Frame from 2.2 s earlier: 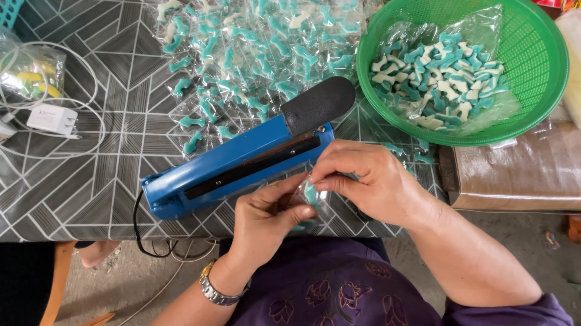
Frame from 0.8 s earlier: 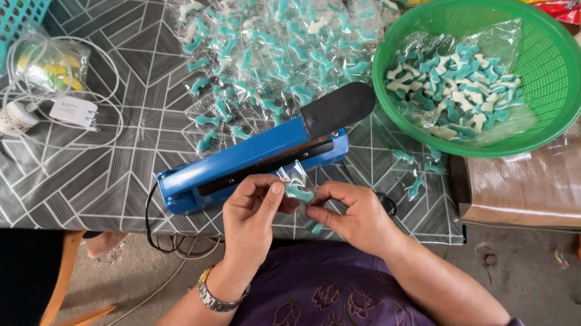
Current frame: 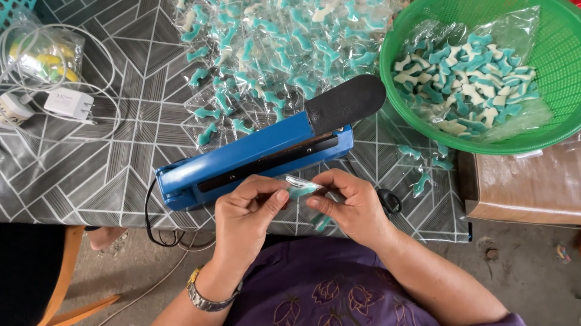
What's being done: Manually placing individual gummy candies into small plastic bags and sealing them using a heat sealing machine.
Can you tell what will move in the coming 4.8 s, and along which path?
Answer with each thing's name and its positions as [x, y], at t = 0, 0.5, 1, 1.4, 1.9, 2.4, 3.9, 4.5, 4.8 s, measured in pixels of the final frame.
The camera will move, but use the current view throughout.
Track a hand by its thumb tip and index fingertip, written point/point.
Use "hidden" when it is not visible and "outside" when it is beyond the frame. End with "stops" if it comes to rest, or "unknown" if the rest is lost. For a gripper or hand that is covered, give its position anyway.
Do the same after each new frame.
clear plastic strip with three teal gummies: [307, 199] [304, 217] [301, 209] [295, 192] [288, 182] [290, 191] stops
left hand: [286, 195]/[287, 186] [295, 202]/[285, 178] [273, 186]/[267, 169] [283, 171]/[293, 169] [282, 170]/[290, 170] [290, 180]/[294, 184] [285, 173]/[294, 183] [279, 173]/[294, 174] [280, 174]/[294, 175]
right hand: [311, 200]/[309, 189] [312, 196]/[310, 191] [310, 182]/[321, 167] [303, 155]/[308, 147] [277, 212]/[274, 171] [281, 225]/[275, 156] [287, 211]/[274, 155] [247, 87]/[274, 42] [277, 97]/[287, 57]

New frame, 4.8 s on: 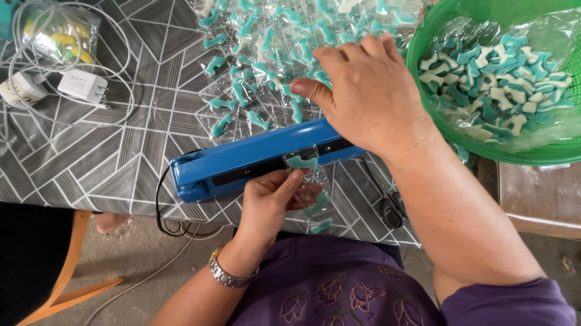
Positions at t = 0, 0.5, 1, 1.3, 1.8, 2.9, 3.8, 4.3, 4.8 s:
left hand: [299, 173]/[312, 174] [300, 174]/[312, 174] [326, 205]/[330, 190] [335, 233]/[344, 209] [336, 241]/[350, 224] [329, 208]/[345, 198] [320, 188]/[334, 180] [308, 181]/[316, 180] [305, 174]/[314, 180]
right hand: [303, 92]/[315, 50] [302, 100]/[312, 67] [294, 97]/[305, 94] [298, 95]/[307, 102] [300, 102]/[308, 102] [302, 104]/[312, 88] [303, 96]/[308, 100] [341, 82]/[348, 76] [354, 156]/[399, 105]

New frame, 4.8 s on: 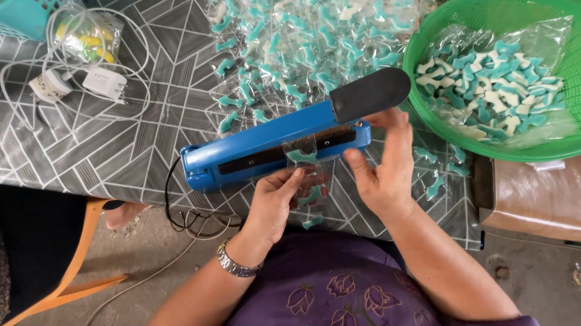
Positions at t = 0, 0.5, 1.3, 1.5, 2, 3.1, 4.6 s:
clear plastic strip with three teal gummies: [307, 184] [304, 186] [302, 191] [303, 191] [306, 183] [328, 193] [316, 186]
left hand: [303, 168]/[312, 175] [298, 172]/[309, 177] [301, 173]/[312, 180] [301, 174]/[310, 180] [303, 169]/[309, 179] [339, 190]/[343, 194] [313, 182]/[321, 184]
right hand: [348, 149]/[388, 102] [295, 187]/[301, 143] [284, 193]/[286, 148] [286, 192]/[284, 146] [310, 133]/[310, 134] [347, 172]/[359, 144] [322, 180]/[324, 182]

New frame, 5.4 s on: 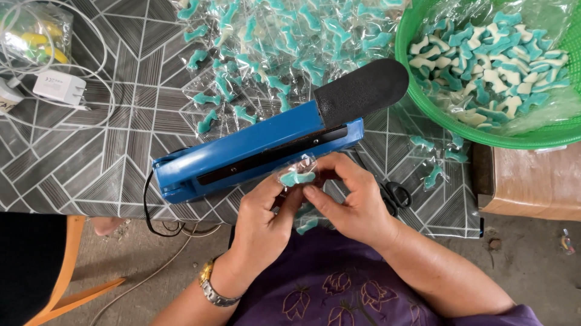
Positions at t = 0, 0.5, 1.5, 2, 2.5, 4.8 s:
clear plastic strip with three teal gummies: [302, 190] [304, 204] [293, 181] [294, 183] [298, 185] [289, 181]
left hand: [304, 191]/[312, 177] [296, 186]/[301, 180] [293, 170]/[296, 163] [296, 175]/[299, 166] [292, 177]/[300, 169] outside/[371, 323]
right hand: [309, 189]/[306, 175] [308, 179]/[308, 180] [292, 168]/[293, 150] [288, 189]/[293, 150] [272, 50]/[325, 26] [298, 79]/[303, 70]

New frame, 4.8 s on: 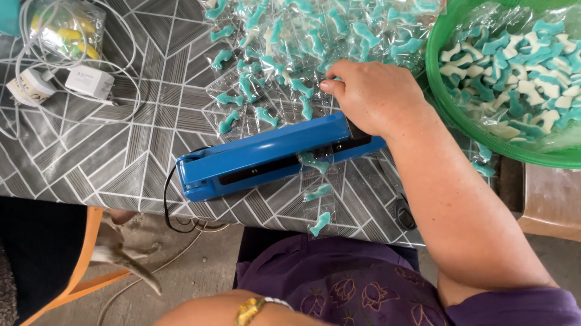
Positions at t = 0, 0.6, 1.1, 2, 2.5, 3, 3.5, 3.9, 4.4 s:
clear plastic strip with three teal gummies: [317, 190] [317, 185] [321, 205] [316, 202] [314, 208] [318, 201] [336, 215] [363, 223] [379, 233]
left hand: outside [322, 216]/[314, 185] [333, 191]/[336, 181] [322, 180]/[331, 180] [324, 180]/[335, 179] [330, 182]/[339, 178] [346, 205]/[350, 200] [352, 213]/[362, 208] [362, 225]/[365, 221]
right hand: [326, 84]/[330, 74] [326, 89]/[333, 80] [331, 75]/[353, 78] [320, 191]/[327, 143] [303, 210]/[299, 154] [326, 138]/[334, 144] [355, 167]/[356, 150] [381, 178]/[395, 150] [361, 220]/[356, 204]

